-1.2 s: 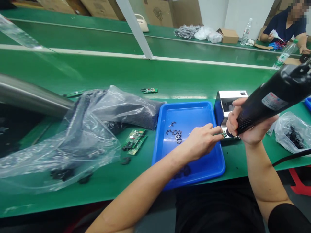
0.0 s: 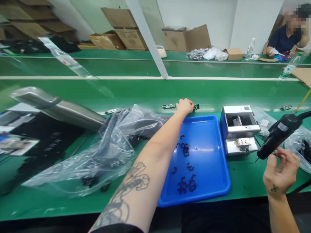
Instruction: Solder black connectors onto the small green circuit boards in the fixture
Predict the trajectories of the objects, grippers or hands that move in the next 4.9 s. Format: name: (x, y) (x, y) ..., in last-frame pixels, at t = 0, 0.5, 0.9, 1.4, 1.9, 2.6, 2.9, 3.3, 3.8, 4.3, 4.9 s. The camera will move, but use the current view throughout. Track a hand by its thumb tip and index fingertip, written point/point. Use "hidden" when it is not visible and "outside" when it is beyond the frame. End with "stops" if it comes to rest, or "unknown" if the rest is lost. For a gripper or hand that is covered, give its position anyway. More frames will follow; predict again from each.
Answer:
black electric screwdriver: (278, 135) (278, 135) (278, 135) (278, 135) (278, 135) (278, 135) (278, 135) (278, 135) (278, 135) (275, 121) (290, 146)
small green circuit board: (169, 106) (168, 108) (173, 106) (180, 104) (213, 146) (220, 154) (220, 153) (225, 149) (229, 148) stops
small black connector: hidden hidden hidden (196, 177) (221, 158) (228, 155) (228, 154) (233, 150) hidden hidden hidden
left hand: (196, 105)/(193, 103) (184, 110)/(180, 107) (180, 110)/(174, 107) (181, 105)/(179, 102) (215, 146)/(215, 145) (222, 155)/(222, 155) (223, 154)/(225, 155) (226, 152)/(228, 155) (223, 152)/(226, 154) stops
right hand: (270, 156)/(276, 148) (200, 178)/(194, 176) (194, 187)/(192, 187) (198, 177)/(195, 177) (222, 160)/(221, 160) (230, 156)/(229, 158) (233, 155)/(230, 157) (237, 153)/(233, 153) (279, 157)/(284, 147) (279, 135)/(281, 121) outside/(293, 119)

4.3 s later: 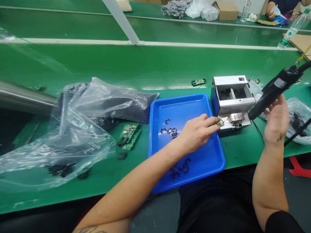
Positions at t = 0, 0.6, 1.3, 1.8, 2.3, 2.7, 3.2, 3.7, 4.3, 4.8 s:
black electric screwdriver: (273, 92) (296, 117) (271, 113) (264, 92) (259, 75) (251, 70) (269, 105) (262, 129) (279, 105) (273, 114)
right hand: (273, 109)/(276, 95) outside/(299, 86) outside/(259, 95) unknown

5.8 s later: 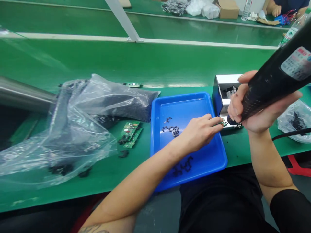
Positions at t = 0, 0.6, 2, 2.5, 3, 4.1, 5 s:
black electric screwdriver: (272, 78) outside (302, 104) (300, 107) (301, 105) (270, 73) (270, 73)
small green circuit board: (223, 123) (212, 109) (218, 72) stops
small green circuit board: (133, 85) (133, 85) (133, 85) (133, 85) (133, 85) (133, 85) (167, 88)
left hand: (216, 129)/(219, 129) (206, 114)/(211, 113) unknown
right hand: outside/(242, 82) outside (298, 118)/(272, 104) (296, 118)/(274, 102) (297, 118)/(273, 102) (251, 150)/(254, 146) (175, 145)/(176, 136)

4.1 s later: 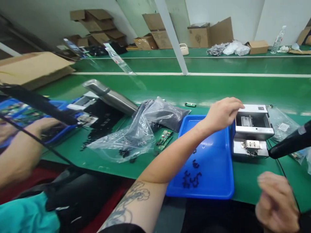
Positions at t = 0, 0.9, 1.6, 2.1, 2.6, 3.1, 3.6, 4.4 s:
small green circuit board: (190, 104) (196, 105) (197, 99) (221, 136) (227, 144) (227, 144) (229, 144) (227, 145)
small black connector: hidden hidden (208, 153) (245, 152) (239, 150) (239, 148) stops
left hand: (235, 108)/(242, 110) (198, 106)/(196, 102) (200, 101)/(199, 99) (230, 139)/(227, 138) (233, 151)/(232, 148) (233, 151)/(232, 148) (229, 146)/(233, 149) (227, 147)/(231, 151)
right hand: (262, 186)/(262, 181) (192, 156)/(195, 148) (209, 153)/(205, 156) (250, 152)/(244, 150) (241, 153)/(241, 150) (240, 150)/(238, 148) (241, 151)/(240, 150) (239, 150)/(238, 152)

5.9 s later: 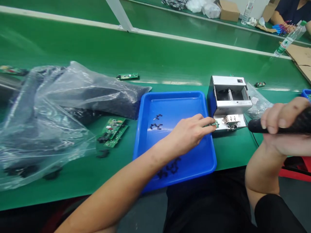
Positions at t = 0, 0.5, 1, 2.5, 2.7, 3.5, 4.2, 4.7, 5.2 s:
black electric screwdriver: (287, 123) (273, 118) (256, 100) (258, 113) (268, 119) (263, 123) (254, 127) (245, 111) hidden

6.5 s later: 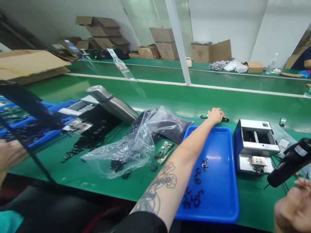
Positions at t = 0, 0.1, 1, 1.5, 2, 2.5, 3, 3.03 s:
small green circuit board: (205, 116) (205, 116) (213, 120) (216, 148) (211, 154) (216, 156) (244, 161) (244, 160)
small black connector: hidden hidden (202, 167) (217, 158) (220, 155) (224, 156) (247, 164) (247, 164)
left hand: (224, 116)/(222, 112) (220, 115)/(218, 111) (212, 120)/(215, 121) (217, 148)/(220, 148) (213, 155)/(215, 155) (217, 156)/(219, 160) (238, 164)/(240, 168) (237, 164)/(240, 169)

